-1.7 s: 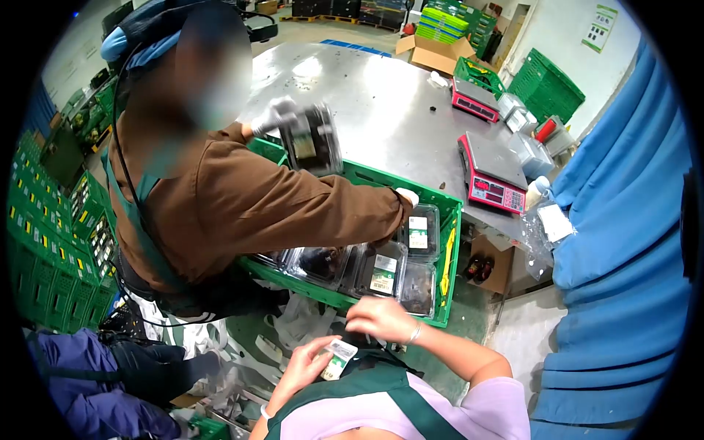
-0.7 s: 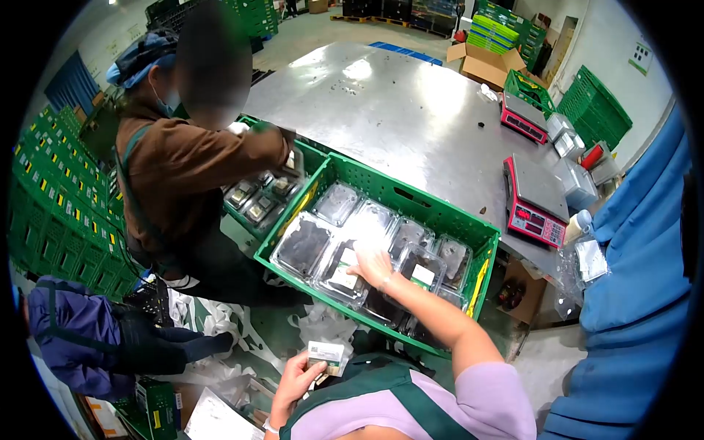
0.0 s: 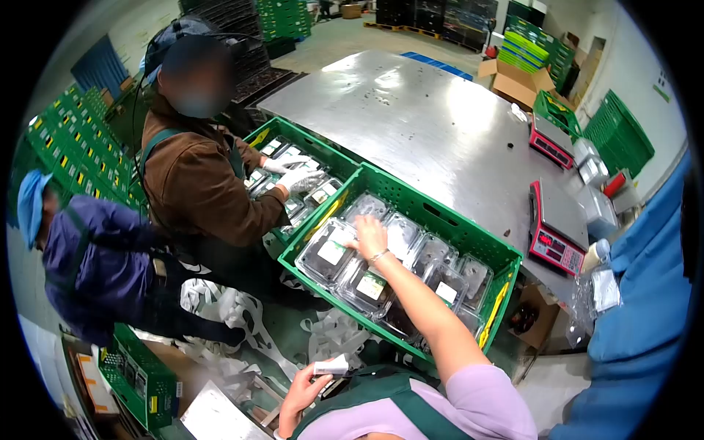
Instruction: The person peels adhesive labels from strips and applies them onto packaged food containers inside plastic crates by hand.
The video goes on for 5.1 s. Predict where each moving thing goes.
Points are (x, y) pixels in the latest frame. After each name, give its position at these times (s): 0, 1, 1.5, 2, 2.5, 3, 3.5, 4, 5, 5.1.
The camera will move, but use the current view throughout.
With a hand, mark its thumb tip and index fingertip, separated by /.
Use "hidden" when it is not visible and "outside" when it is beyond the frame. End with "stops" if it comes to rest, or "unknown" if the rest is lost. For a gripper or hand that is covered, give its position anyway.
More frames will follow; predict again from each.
folded strip of labels: (331, 367) (359, 364) (393, 372) (382, 374) (373, 371) (351, 363) (321, 361) (335, 366) (382, 356) (385, 355)
left hand: (330, 377)/(332, 365) (352, 358)/(351, 344) (385, 373)/(394, 365) (380, 361)/(380, 358) (367, 367)/(373, 359) (343, 369)/(348, 357) (317, 353)/(314, 344) (330, 368)/(331, 352) (380, 355)/(385, 347) (381, 349)/(384, 341)
right hand: (344, 245)/(357, 223) (436, 314)/(438, 294) (463, 324)/(473, 318) (394, 363)/(399, 360) (391, 341)/(396, 325) (367, 279)/(375, 272) (325, 289)/(328, 289) (338, 348)/(331, 343) (457, 286)/(464, 269) (412, 326)/(415, 313)

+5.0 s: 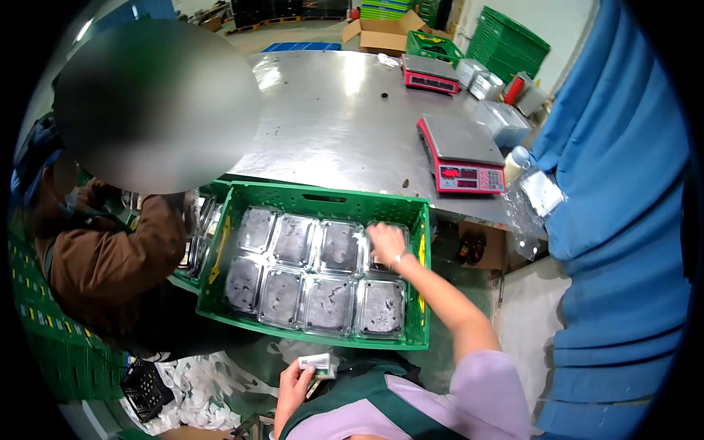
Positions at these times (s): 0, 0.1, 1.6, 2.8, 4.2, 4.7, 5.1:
folded strip of labels: (317, 366) (322, 363) (299, 362) (305, 366) (309, 376) (277, 389) (284, 390)
left hand: (314, 367)/(316, 357) (314, 359)/(315, 351) (295, 359)/(289, 345) (300, 359)/(298, 350) (306, 382)/(304, 369) (285, 384)/(254, 362) (272, 385)/(267, 373)
right hand: (370, 261)/(369, 241) (331, 327)/(330, 313) (295, 353)/(303, 345) (306, 352)/(312, 347) (304, 361)/(303, 351) (281, 384)/(284, 376) (274, 304)/(272, 287)

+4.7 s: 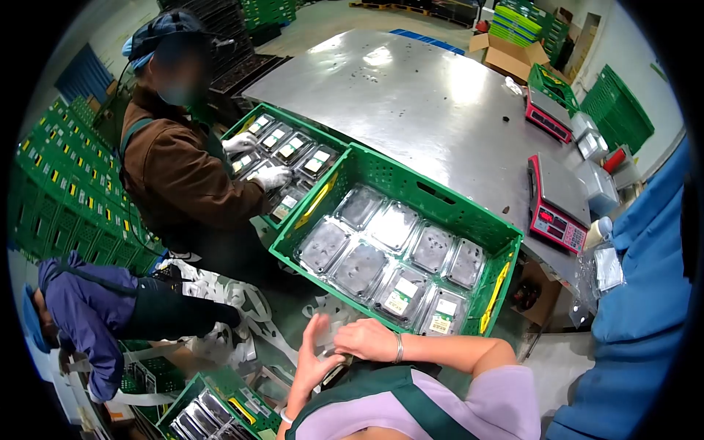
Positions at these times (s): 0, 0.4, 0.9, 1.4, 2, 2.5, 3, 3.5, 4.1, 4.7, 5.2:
folded strip of labels: (333, 354) (335, 356) (331, 354) (369, 351) (335, 298) (302, 239) (264, 164) (296, 347) (323, 335) (382, 331) (372, 340)
clear plastic food container: (443, 315) (443, 315) (443, 315) (443, 315) (452, 310) (352, 154) (272, 181) hidden hidden hidden hidden
green and white label: hidden hidden hidden hidden hidden hidden hidden (425, 237) (464, 261) stops
green and white label: hidden hidden hidden hidden hidden hidden hidden hidden hidden (408, 264) (430, 247)
left hand: (344, 352)/(322, 320) (326, 348)/(325, 335) (322, 363)/(322, 352) (361, 340)/(362, 330) (365, 352)/(361, 334) (295, 222)/(278, 196) (255, 166)/(245, 159) (295, 348)/(294, 342) (322, 333)/(318, 318) (377, 333)/(378, 323) (369, 328)/(370, 322)
right hand: (340, 350)/(347, 344) (355, 272)/(360, 255) (324, 241)/(329, 236) (374, 339)/(379, 333) (455, 310)/(448, 278) (296, 161)/(305, 134) (277, 131)/(262, 132) (430, 224)/(430, 219) (464, 264)/(471, 258) (415, 256)/(419, 253) (386, 308)/(386, 303)

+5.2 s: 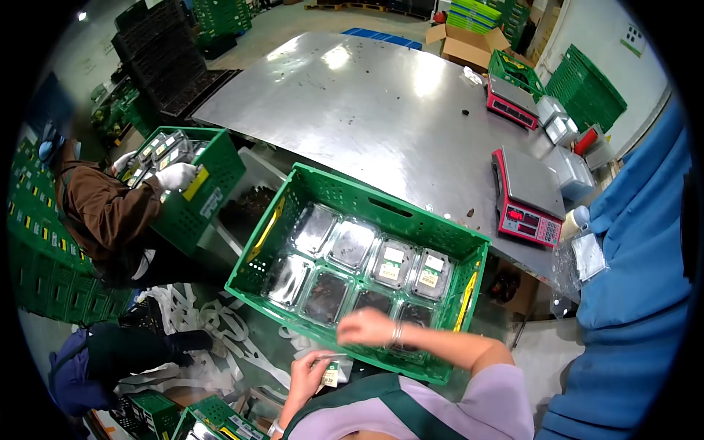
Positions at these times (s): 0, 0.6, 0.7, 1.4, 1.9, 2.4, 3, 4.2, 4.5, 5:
folded strip of labels: (334, 372) (311, 365) (299, 371) (259, 374) (255, 339) (253, 356) (278, 381) (284, 376) (292, 387) (320, 376)
green and white label: hidden hidden hidden (297, 225) (313, 228) stops
green and white label: hidden hidden hidden hidden hidden hidden hidden hidden (396, 322) (345, 329)
left hand: (329, 360)/(331, 354) (314, 374)/(311, 358) (298, 374)/(293, 358) (254, 378)/(252, 374) (251, 334)/(250, 331) (248, 359)/(253, 352) (272, 384)/(274, 375) (280, 362)/(281, 359) (287, 381)/(285, 381) (308, 377)/(303, 356)
right hand: (342, 341)/(344, 334) (338, 257)/(340, 240) (302, 316)/(298, 303) (296, 220)/(305, 208) (254, 332)/(257, 326) (272, 281)/(271, 264) (315, 284)/(324, 277) (282, 366)/(290, 362) (401, 313)/(412, 309) (354, 318)/(361, 316)

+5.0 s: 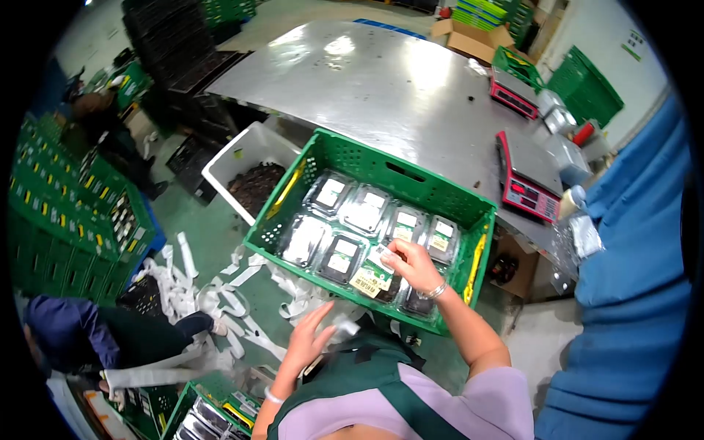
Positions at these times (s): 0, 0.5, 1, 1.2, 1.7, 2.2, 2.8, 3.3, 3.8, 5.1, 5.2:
green and white label: (374, 272) (343, 286) (333, 298) (376, 275) (446, 277) (425, 291) hidden hidden hidden hidden hidden
left hand: (331, 328)/(328, 305) (350, 291)/(351, 289) (338, 309)/(340, 301) (318, 322)/(321, 317) (307, 371)/(312, 371) (292, 384)/(298, 384) (352, 420)/(361, 410) (401, 419)/(405, 408) outside outside outside
right hand: (384, 258)/(388, 259) (356, 269)/(360, 267) (350, 287)/(354, 285) (401, 259)/(402, 267) (444, 273)/(453, 260) (427, 284)/(436, 264) (262, 304)/(269, 299) (247, 390)/(246, 387) outside unknown

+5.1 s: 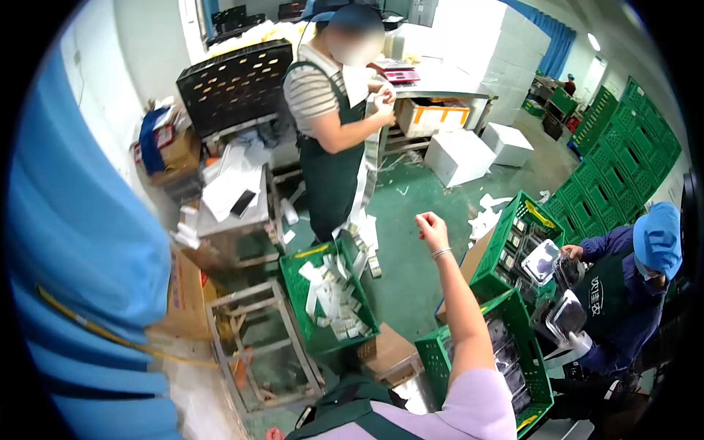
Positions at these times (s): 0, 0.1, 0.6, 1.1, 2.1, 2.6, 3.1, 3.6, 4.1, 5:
long strip of labels: hidden hidden hidden hidden (381, 289) (381, 289) (381, 289) (377, 295) (341, 381) outside
left hand: (278, 424)/(281, 424) (278, 406)/(281, 407) (276, 368)/(279, 369) (281, 362)/(283, 363) (282, 420)/(283, 421) (273, 351)/(264, 345) (283, 335)/(271, 329) (293, 333)/(284, 321) (314, 426)/(328, 416) outside
right hand: (417, 216)/(418, 220) (415, 202)/(414, 206) (413, 154)/(412, 160) (435, 136)/(413, 134) (401, 210)/(415, 201) (392, 291)/(395, 290) (362, 294)/(360, 298) (373, 295)/(376, 296) (322, 437)/(320, 433) unknown

